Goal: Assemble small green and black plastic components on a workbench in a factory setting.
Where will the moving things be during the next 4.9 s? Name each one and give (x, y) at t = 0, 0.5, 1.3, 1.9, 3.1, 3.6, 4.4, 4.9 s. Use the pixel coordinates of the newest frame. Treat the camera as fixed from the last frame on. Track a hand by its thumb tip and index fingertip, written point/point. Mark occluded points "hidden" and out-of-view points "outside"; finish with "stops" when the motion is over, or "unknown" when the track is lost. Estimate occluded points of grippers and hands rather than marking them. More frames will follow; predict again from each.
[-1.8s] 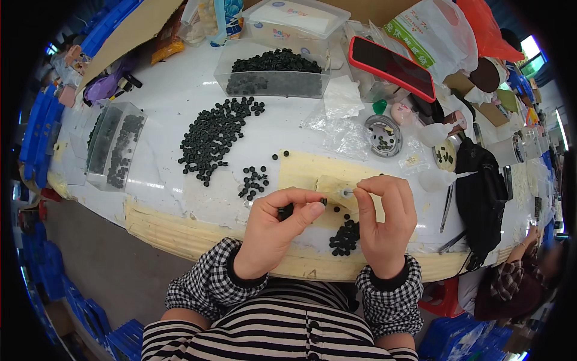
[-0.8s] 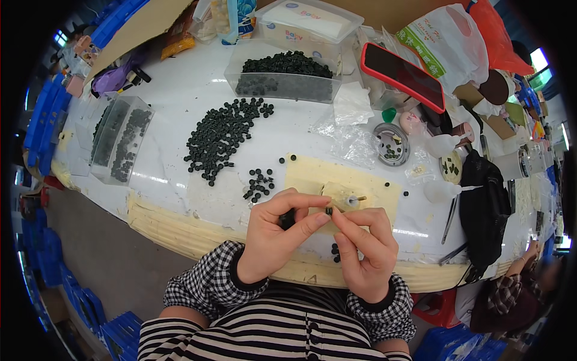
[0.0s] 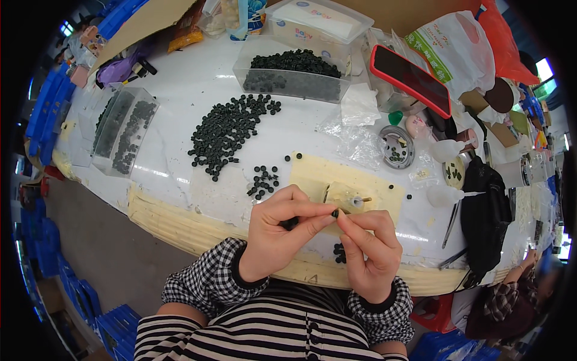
handful of dark plastic components: (289, 223) (288, 221) (288, 222) (288, 223) (289, 227) (286, 229) (269, 212) (285, 221)
left hand: (325, 222)/(333, 206) (327, 222)/(333, 205) (326, 223)/(333, 206) (325, 224)/(332, 209) (326, 227)/(333, 211) (323, 228)/(332, 213) (294, 211)/(307, 207) (317, 223)/(332, 229)

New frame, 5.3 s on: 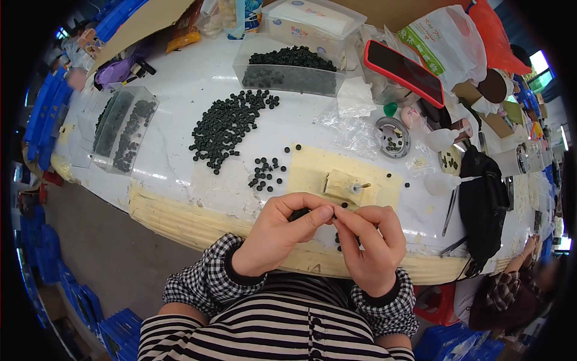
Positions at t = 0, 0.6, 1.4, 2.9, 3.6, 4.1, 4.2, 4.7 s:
thin brown-handled applicator pin: (364, 186) (364, 186) (356, 209) (366, 186) stops
handful of dark plastic components: (298, 215) (300, 209) (301, 213) (280, 217) stops
left hand: (324, 211)/(336, 207) (319, 209)/(335, 203) (323, 218)/(334, 203) (322, 218)/(327, 198) stops
right hand: (340, 222)/(341, 206) (372, 194)/(377, 177) (373, 205)/(368, 198) (335, 228)/(334, 206) (332, 231)/(333, 208) (331, 230)/(332, 209) (331, 230)/(332, 209) (334, 229)/(336, 206)

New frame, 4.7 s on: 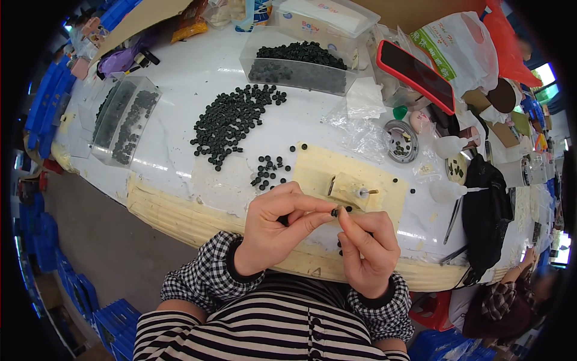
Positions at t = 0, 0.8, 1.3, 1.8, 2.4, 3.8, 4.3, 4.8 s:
small dark round plastic component: (334, 213) (335, 215) (335, 215) (334, 217) (335, 214) (336, 219) (337, 220) (297, 190)
handful of dark plastic components: (283, 220) (283, 222) (283, 222) (283, 224) (287, 226) (284, 227) (284, 231) (259, 204)
left hand: (324, 219)/(331, 204) (326, 220)/(332, 204) (325, 220)/(332, 206) (325, 222)/(332, 208) (326, 221)/(338, 201) (327, 225)/(331, 211) (327, 226)/(331, 213) (291, 196)/(292, 185)
right hand: (336, 233)/(340, 210) (334, 236)/(338, 214) (335, 238)/(337, 215) (335, 238)/(335, 217) (336, 237)/(339, 216) (338, 232)/(341, 212) (339, 232)/(341, 210) (361, 226)/(366, 207)

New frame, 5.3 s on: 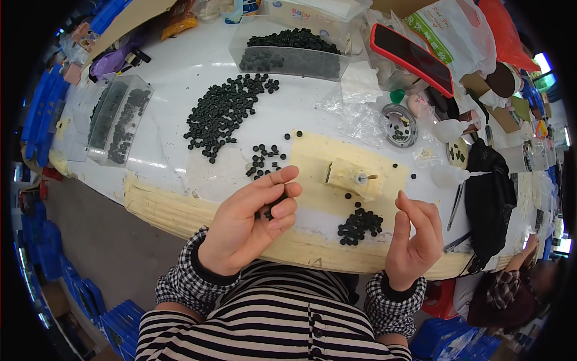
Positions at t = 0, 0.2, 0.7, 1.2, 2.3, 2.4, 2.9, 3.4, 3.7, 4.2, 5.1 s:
small dark round plastic component: hidden hidden (313, 202) (324, 197) (333, 204) (333, 204) (327, 198) (330, 202) stops
thin brown-handled applicator pin: (371, 177) (371, 177) (371, 177) (371, 177) (358, 203) (358, 202) (373, 178) stops
handful of dark plastic components: (274, 206) (294, 214) (297, 218) (293, 222) hidden hidden (288, 203) (280, 214) (283, 220) (279, 214) (278, 213)
left hand: (275, 184)/(294, 172) (299, 188)/(328, 186) (303, 192)/(328, 194) (309, 191)/(330, 187) (320, 202)/(342, 194) (320, 202)/(342, 194) (317, 200)/(329, 191) (324, 211)/(329, 191) (325, 213)/(333, 192) (322, 209)/(328, 193) (324, 208)/(328, 193)
right hand: (395, 211)/(402, 194) (390, 206)/(395, 189) (383, 203)/(389, 185) (375, 186)/(381, 169) (370, 202)/(369, 194) (371, 202)/(370, 194) (382, 180)/(389, 177) (339, 224)/(339, 203) stops

